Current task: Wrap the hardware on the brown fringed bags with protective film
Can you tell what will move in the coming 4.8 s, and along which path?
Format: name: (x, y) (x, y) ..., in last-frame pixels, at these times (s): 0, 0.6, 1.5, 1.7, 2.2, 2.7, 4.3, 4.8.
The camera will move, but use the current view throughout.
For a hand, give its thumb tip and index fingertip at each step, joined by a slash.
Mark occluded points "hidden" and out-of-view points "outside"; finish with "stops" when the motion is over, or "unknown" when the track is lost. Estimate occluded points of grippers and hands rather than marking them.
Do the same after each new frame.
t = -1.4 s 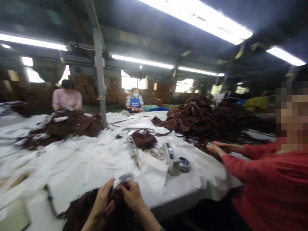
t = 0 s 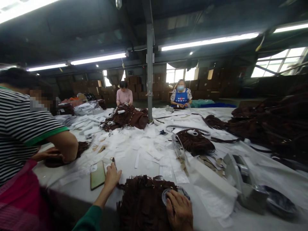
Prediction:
brown fringed bag: (147, 205) (146, 201) (149, 207) (150, 209) (155, 205) (151, 194) hidden (152, 180)
left hand: (120, 169)/(116, 163) (132, 152)/(134, 153) (146, 160)/(140, 167) (161, 170)/(158, 181) (175, 203)/(178, 200) (172, 197)/(174, 204) unknown
right hand: (168, 200)/(166, 193) (169, 200)/(168, 192) (169, 199)/(167, 192) (169, 201)/(167, 193) (180, 190)/(170, 192) (171, 190)/(169, 197) (158, 152)/(158, 155) (176, 143)/(175, 149)

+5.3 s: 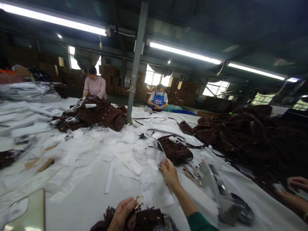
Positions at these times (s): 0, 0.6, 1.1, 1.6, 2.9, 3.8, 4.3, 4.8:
brown fringed bag: (137, 222) (139, 221) (138, 218) (132, 223) outside outside outside outside
translucent protective film strip: (160, 155) (161, 162) (157, 153) (158, 150) (138, 209) (146, 228) outside (152, 204)
left hand: (136, 197)/(136, 211) (136, 198)/(136, 210) (134, 195)/(135, 207) (131, 194)/(133, 204) (125, 194)/(123, 201) (122, 189)/(125, 187) (128, 188)/(124, 197) (144, 208)/(141, 214)
right hand: (162, 163)/(161, 158) (163, 168)/(160, 174) (159, 165)/(154, 164) (157, 158)/(157, 159) outside outside outside (154, 215)/(150, 226)

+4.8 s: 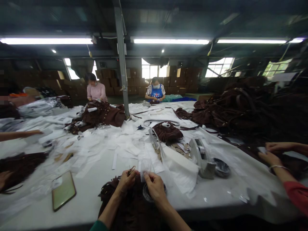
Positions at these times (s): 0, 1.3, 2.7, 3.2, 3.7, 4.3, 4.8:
brown fringed bag: (132, 205) (131, 201) (131, 200) (131, 200) (130, 202) (124, 196) (126, 193)
translucent protective film strip: (143, 167) (144, 168) (141, 171) (140, 170) (136, 167) (132, 155) (132, 157)
left hand: (137, 169)/(137, 175) (138, 170)/(139, 174) (139, 172)/(139, 169) (138, 174)/(137, 163) (137, 175)/(133, 161) (126, 163)/(129, 163) (125, 165)/(128, 167)
right hand: (143, 172)/(142, 180) (148, 164)/(148, 171) (146, 165)/(143, 174) (144, 166)/(142, 176) (137, 167)/(136, 176) (131, 154)/(130, 160) (133, 157)/(131, 166)

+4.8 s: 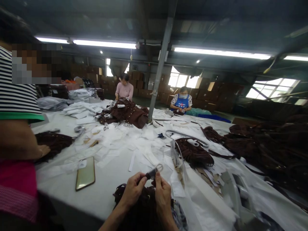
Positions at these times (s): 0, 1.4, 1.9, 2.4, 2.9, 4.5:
translucent protective film strip: (154, 171) (150, 178) (153, 175) (151, 175) stops
left hand: (147, 176)/(148, 179) (146, 175)/(145, 185) (143, 184)/(145, 167) (142, 182)/(145, 168) (144, 184)/(147, 179) (147, 182)/(146, 180)
right hand: (157, 172)/(151, 179) (153, 174)/(149, 183) (158, 169)/(152, 169) (153, 170)/(145, 177) (152, 171)/(147, 192) (151, 183)/(149, 188)

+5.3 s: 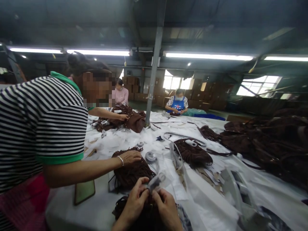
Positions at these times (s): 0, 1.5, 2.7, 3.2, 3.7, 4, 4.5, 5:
brown fringed bag: (147, 217) (145, 207) (153, 220) (165, 211) (167, 215) (168, 218) (162, 218) (166, 220)
translucent protective film strip: (155, 181) (157, 177) (152, 173) (150, 173) (152, 182) (155, 184) (158, 191) (174, 174)
left hand: (151, 188)/(150, 184) (142, 188)/(144, 190) (144, 193)/(145, 186) (145, 187)/(144, 183) (141, 187)/(142, 183) (142, 190)/(143, 188) (144, 196)/(144, 195) (165, 184)/(165, 179)
right hand: (152, 190)/(152, 197) (150, 182)/(148, 189) (145, 177)/(147, 186) (143, 181)/(142, 188) (144, 191)/(140, 196) (150, 185)/(148, 194) (175, 173)/(173, 176) (168, 173)/(165, 180)

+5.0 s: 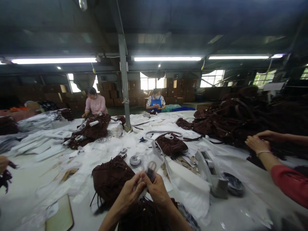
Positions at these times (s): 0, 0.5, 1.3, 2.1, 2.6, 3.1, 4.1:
brown fringed bag: (147, 217) (149, 219) (144, 221) (145, 223) (148, 222) (148, 229) outside
translucent protective film strip: (150, 170) (146, 175) (143, 183) (137, 184) (138, 190) (140, 185) (149, 190)
left hand: (142, 183)/(144, 178) (144, 180)/(139, 189) (140, 187)/(139, 190) (136, 183)/(131, 191) (137, 182)/(135, 190) (140, 185)/(141, 184) (148, 191)/(148, 192)
right hand: (143, 171)/(143, 179) (157, 179)/(155, 164) (146, 184)/(144, 177) (138, 190)/(136, 191) (137, 188)/(138, 199) (142, 187)/(143, 189) unknown

